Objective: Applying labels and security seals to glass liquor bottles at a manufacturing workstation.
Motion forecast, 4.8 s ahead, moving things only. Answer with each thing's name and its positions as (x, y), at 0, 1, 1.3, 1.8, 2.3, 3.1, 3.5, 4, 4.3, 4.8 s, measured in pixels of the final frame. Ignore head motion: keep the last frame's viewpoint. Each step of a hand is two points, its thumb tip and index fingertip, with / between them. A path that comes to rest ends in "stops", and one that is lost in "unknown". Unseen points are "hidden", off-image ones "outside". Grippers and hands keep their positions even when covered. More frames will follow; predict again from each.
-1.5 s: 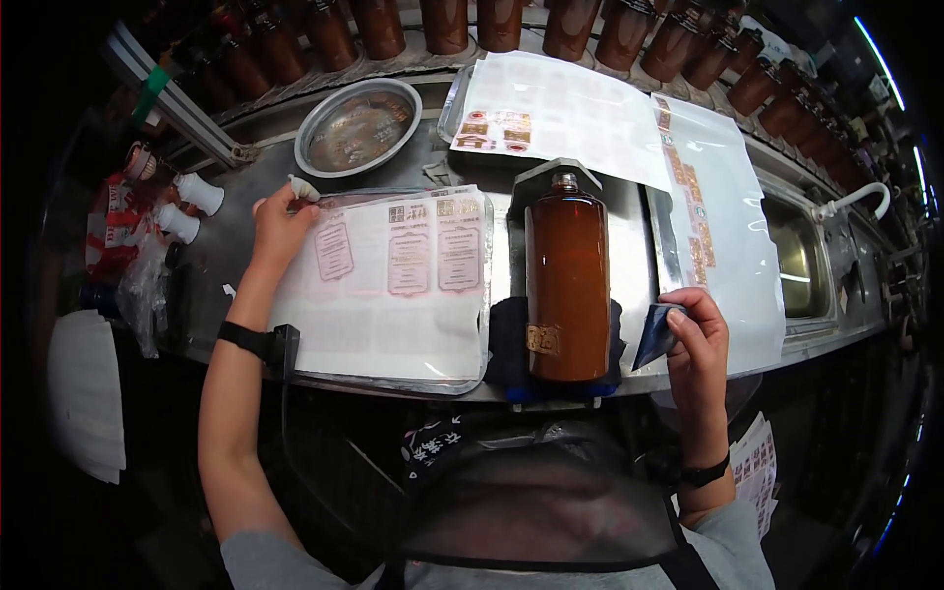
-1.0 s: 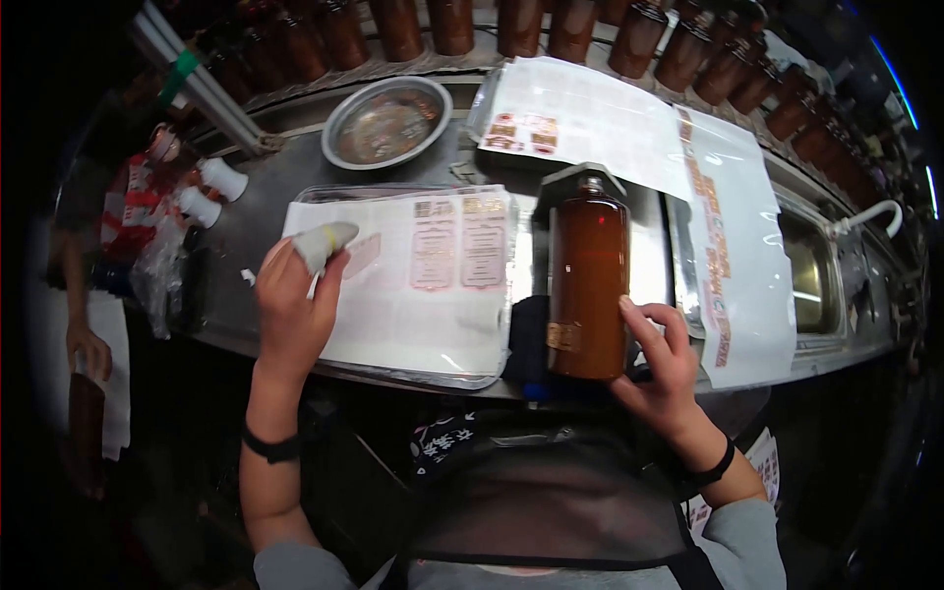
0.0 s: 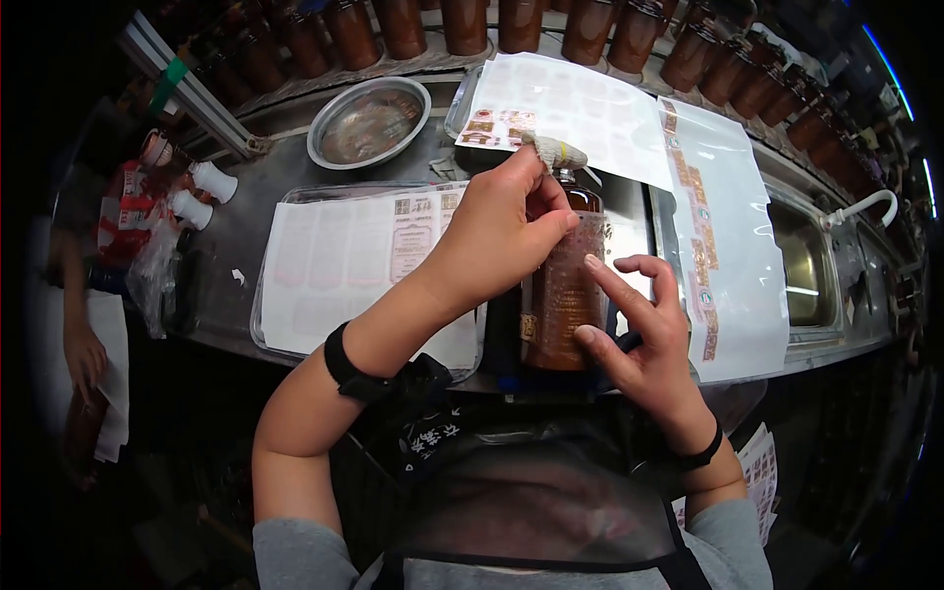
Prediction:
left hand: (569, 215)/(561, 189) (561, 326)/(558, 235) (563, 313)/(552, 217) (536, 283)/(501, 214) (535, 290)/(516, 204) (533, 281)/(503, 208) (536, 292)/(500, 216) (549, 303)/(501, 213) (549, 305)/(503, 216) (545, 290)/(500, 216)
right hand: (587, 333)/(598, 265) (582, 318)/(591, 233) (578, 300)/(590, 211) (612, 281)/(606, 238) (602, 303)/(614, 224) (612, 293)/(610, 241) (602, 300)/(610, 240) (592, 317)/(609, 240) (593, 321)/(610, 242) (612, 262)/(611, 231)

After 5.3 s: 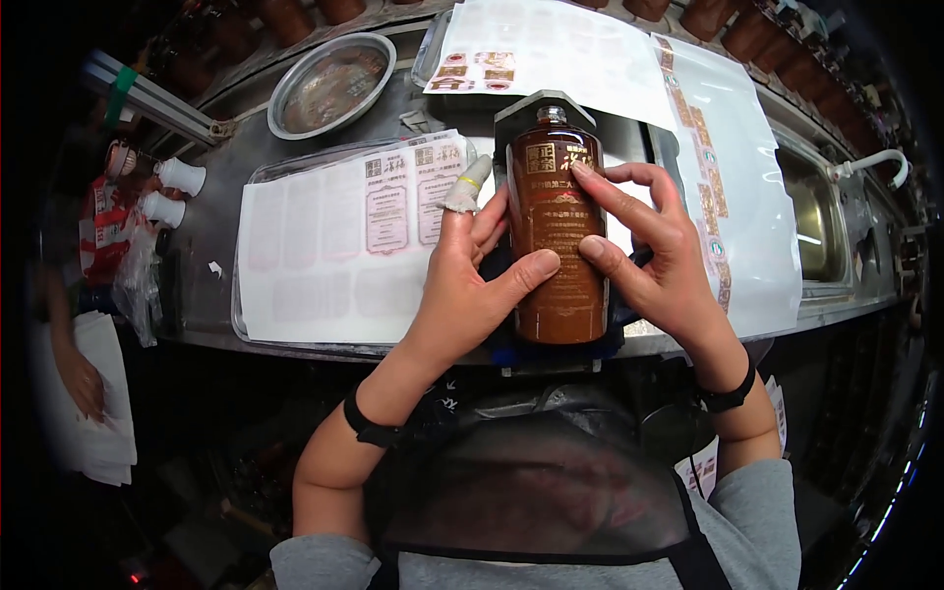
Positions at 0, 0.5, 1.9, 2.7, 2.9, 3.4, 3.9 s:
dark blue squeegee card: hidden hidden (566, 338) (546, 235) (563, 200) (627, 162) (609, 352)
left hand: (552, 258)/(487, 168) (556, 262)/(489, 171) (500, 296)/(461, 201) (496, 283)/(473, 212) (521, 282)/(497, 205) (543, 304)/(509, 206) (535, 332)/(534, 265)
right hand: (587, 251)/(584, 177) (580, 245)/(580, 160) (596, 365)/(574, 355) (558, 234)/(540, 230) (557, 210)/(545, 198) (609, 182)/(629, 169) (597, 347)/(603, 325)

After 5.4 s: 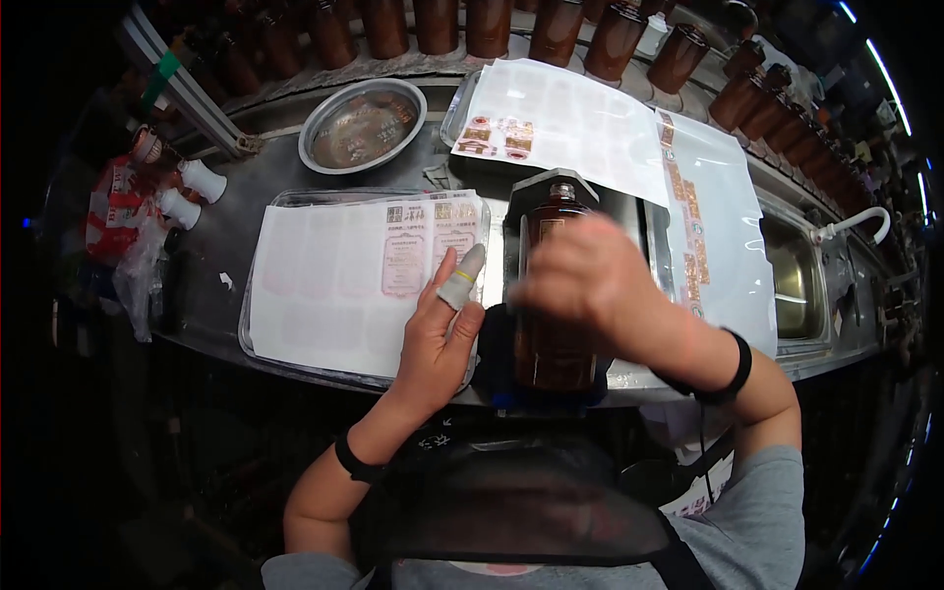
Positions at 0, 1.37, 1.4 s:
gold-lettered transparent label: (561, 302) (581, 282) (578, 283)
left hand: (479, 305)/(477, 257) (538, 205)/(518, 221) (536, 195)/(517, 221)
right hand: (549, 310)/(550, 303) (646, 208)/(651, 198) (651, 205)/(654, 194)

